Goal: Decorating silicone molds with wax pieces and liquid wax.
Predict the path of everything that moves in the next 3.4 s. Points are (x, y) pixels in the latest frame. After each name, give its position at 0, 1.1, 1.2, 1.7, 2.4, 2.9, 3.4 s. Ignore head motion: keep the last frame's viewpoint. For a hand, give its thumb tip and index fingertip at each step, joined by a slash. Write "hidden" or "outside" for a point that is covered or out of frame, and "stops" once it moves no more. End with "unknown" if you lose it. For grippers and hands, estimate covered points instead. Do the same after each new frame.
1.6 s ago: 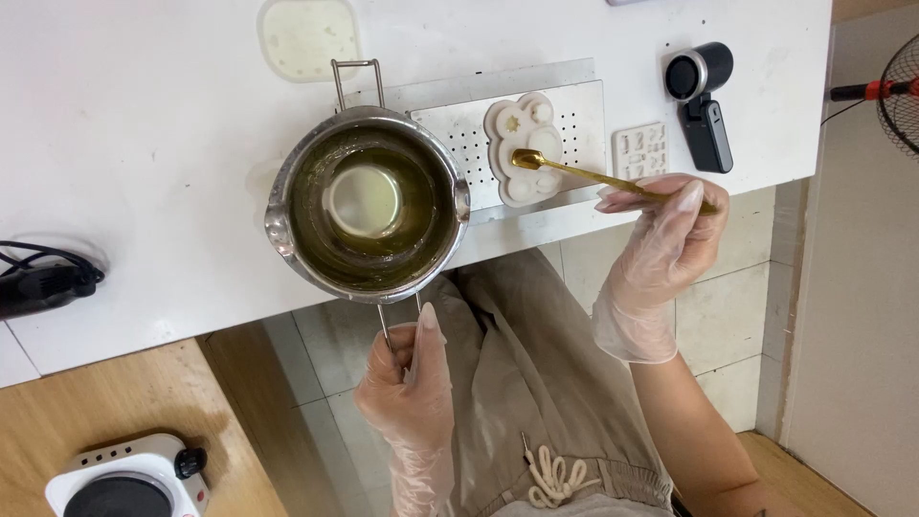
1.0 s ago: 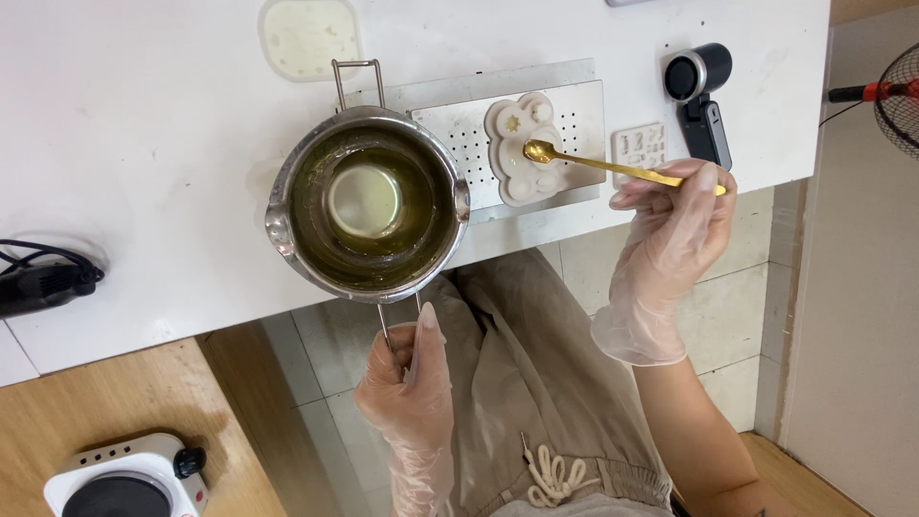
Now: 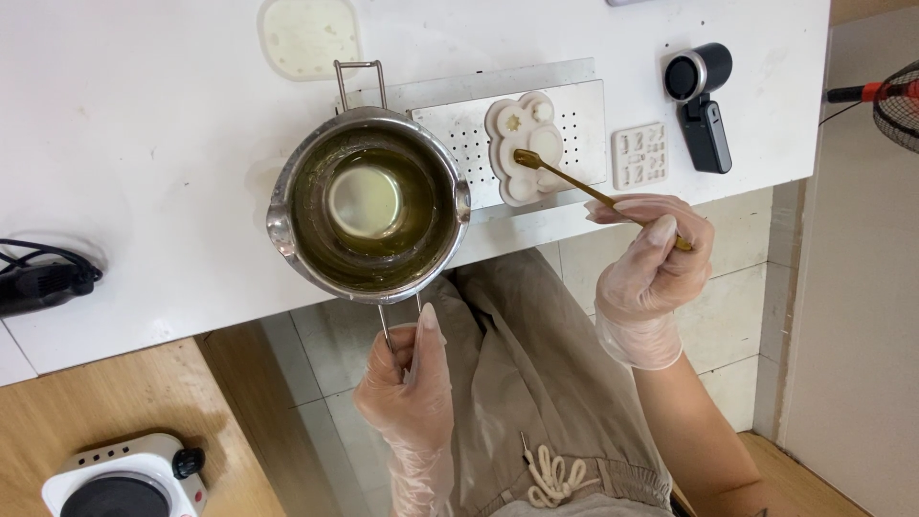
steel melting pot: (369, 205) (367, 205) (368, 204) (366, 203) (369, 206) (379, 215) (241, 340)
long gold spoon: (599, 197) (594, 196) (596, 198) (593, 201) (614, 185) (476, 251) (289, 366)
left hand: (431, 317)/(432, 336) (428, 318)/(432, 338) (429, 317)/(433, 336) (427, 317)/(431, 337) (431, 318)/(435, 337) (431, 323)/(442, 352) (325, 401)/(353, 419)
right hand: (669, 224)/(653, 215) (655, 220)/(642, 215) (656, 219)/(644, 214) (652, 223)/(641, 214) (694, 209)/(676, 200) (545, 254)/(525, 245) (387, 403)/(369, 346)

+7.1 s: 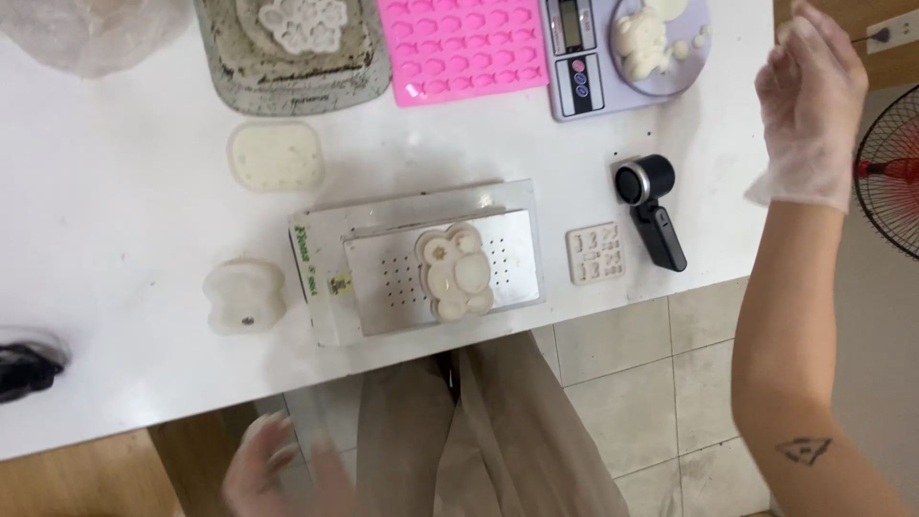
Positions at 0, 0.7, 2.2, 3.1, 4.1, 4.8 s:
small white wax piece: hidden (479, 444) (473, 382) (454, 323) stops
left hand: (341, 438)/(296, 414) (453, 454)/(500, 433) (443, 422)/(475, 388) (414, 418)/(437, 384) stops
right hand: (801, 29)/(802, 10) (493, 447)/(495, 421) (486, 392)/(492, 360) (470, 332)/(471, 306) stops

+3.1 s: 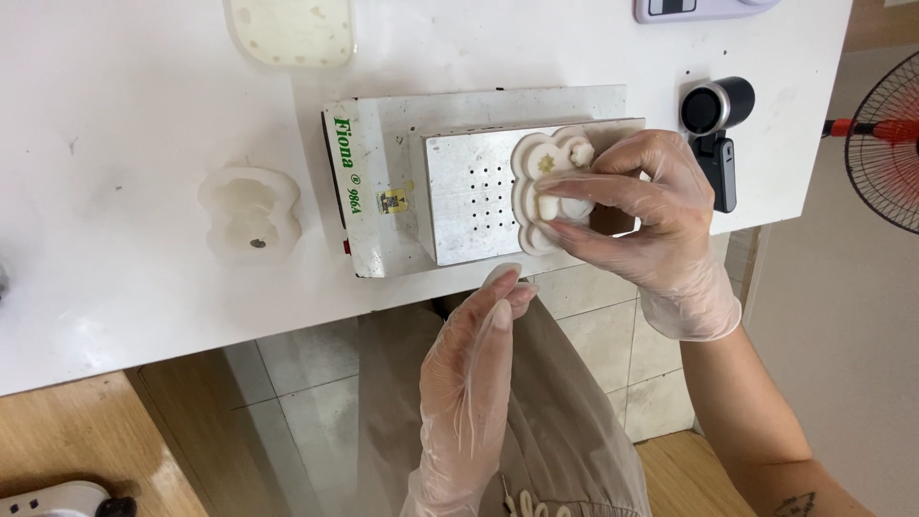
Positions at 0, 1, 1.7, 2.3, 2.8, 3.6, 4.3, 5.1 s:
left hand: (505, 319)/(517, 283) (504, 320)/(517, 286) (502, 323)/(515, 289) (502, 278)/(481, 222) (521, 231)/(499, 175) (527, 229)/(505, 175) (532, 227)/(504, 178) (519, 225)/(500, 180)
right hand: (543, 227)/(558, 191) (544, 229)/(561, 189) (548, 227)/(560, 189) (586, 200)/(599, 174) (563, 190)/(591, 145) (551, 190)/(583, 140) (550, 192)/(582, 140) (542, 226)/(559, 191)

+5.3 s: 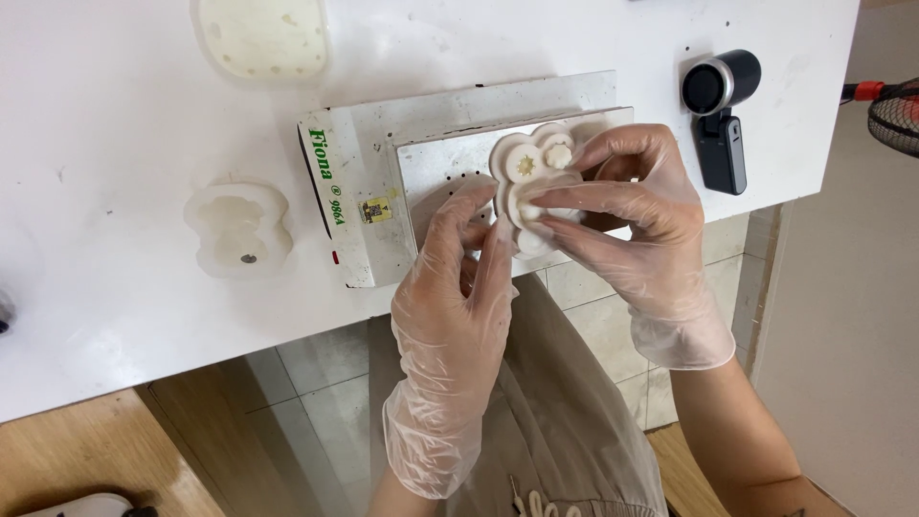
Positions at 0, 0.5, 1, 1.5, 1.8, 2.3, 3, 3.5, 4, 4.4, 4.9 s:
left hand: (508, 237)/(486, 191) (509, 239)/(487, 190) (506, 237)/(485, 190) (512, 229)/(489, 190) (526, 224)/(493, 191) (546, 215)/(496, 185) (534, 225)/(503, 199) (533, 220)/(500, 197) (530, 217)/(494, 192) stops
right hand: (536, 230)/(551, 204) (530, 227)/(549, 204) (529, 226)/(546, 200) (600, 194)/(601, 174) (590, 206)/(587, 187) (583, 211)/(582, 183) (571, 232)/(559, 203) (563, 224)/(554, 201) (557, 227)/(551, 207) (556, 230)/(552, 208) (563, 235)/(567, 194)

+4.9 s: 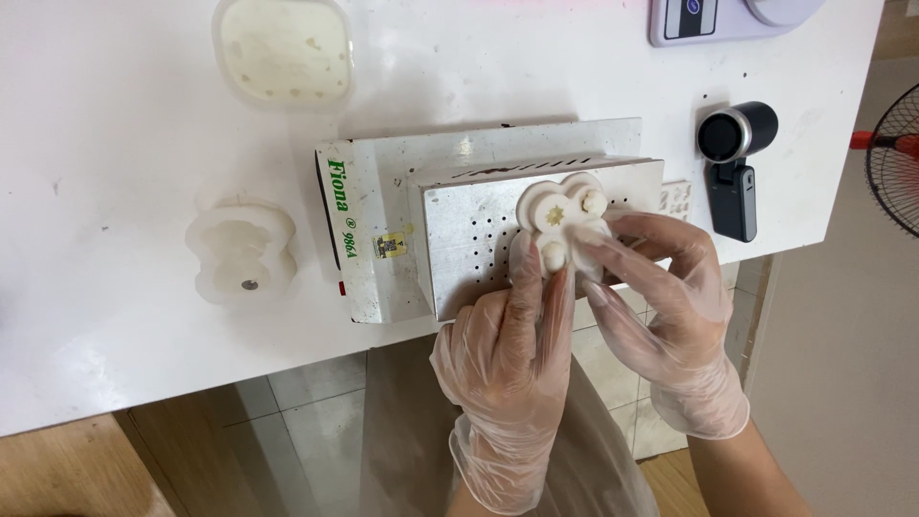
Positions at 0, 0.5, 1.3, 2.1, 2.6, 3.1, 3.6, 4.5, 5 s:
long gold spoon: hidden hidden hidden hidden hidden hidden outside outside (241, 485)
left hand: (557, 262)/(530, 239) (570, 303)/(565, 258) (566, 294)/(540, 248) (550, 306)/(541, 252) (538, 307)/(551, 245) (559, 311)/(567, 259) (447, 457)/(384, 449) (101, 478)/(153, 436) outside
right hand: (589, 281)/(599, 243) (592, 284)/(618, 239) (596, 278)/(636, 223) (568, 339)/(590, 328) (569, 328)/(590, 319) (624, 367)/(638, 363) (649, 512)/outside outside outside/(501, 437)

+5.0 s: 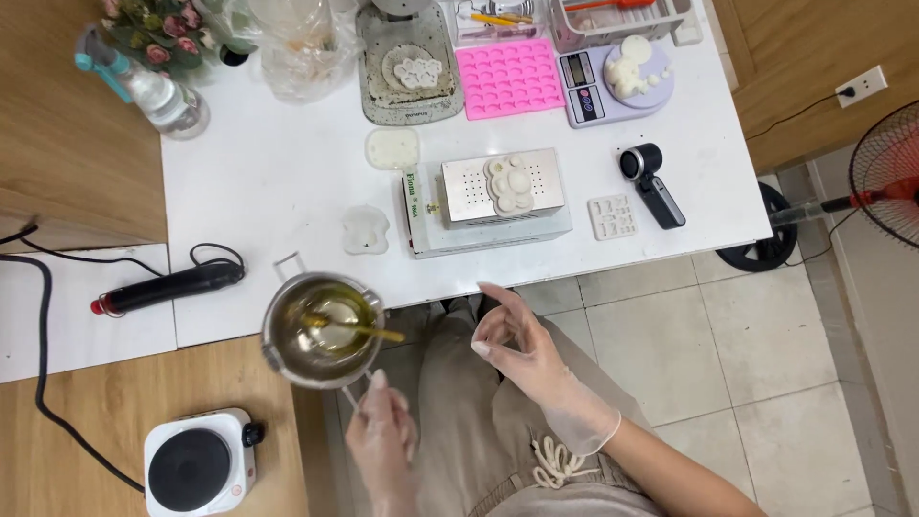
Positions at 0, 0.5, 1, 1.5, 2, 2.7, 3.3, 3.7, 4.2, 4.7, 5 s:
steel melting pot: (322, 330) (468, 238) (467, 233) (448, 216) (448, 208) (438, 209) (439, 209) (441, 208) (445, 211) (459, 213) (461, 214)
long gold spoon: (355, 327) (489, 250) (483, 210) (498, 194) (504, 198) (547, 180) (538, 186) (543, 174) (502, 210) (507, 214) (508, 221)
left hand: (375, 381)/(400, 410) (498, 316)/(508, 347) (501, 305)/(504, 333) (489, 285)/(494, 306) (488, 280)/(492, 302) (481, 279)/(486, 301) (482, 280)/(487, 302) (483, 280)/(488, 305) (485, 287)/(490, 311) (494, 293)/(499, 315) (497, 294)/(500, 318)
right hand: (480, 348)/(485, 288) (507, 288)/(528, 233) (518, 242)/(515, 228) (561, 223)/(550, 229) (569, 211)/(561, 220) (616, 199)/(608, 206) (602, 218)/(596, 226) (624, 194)/(612, 202) (569, 235)/(557, 241) (563, 225)/(553, 230) (559, 229)/(550, 234)

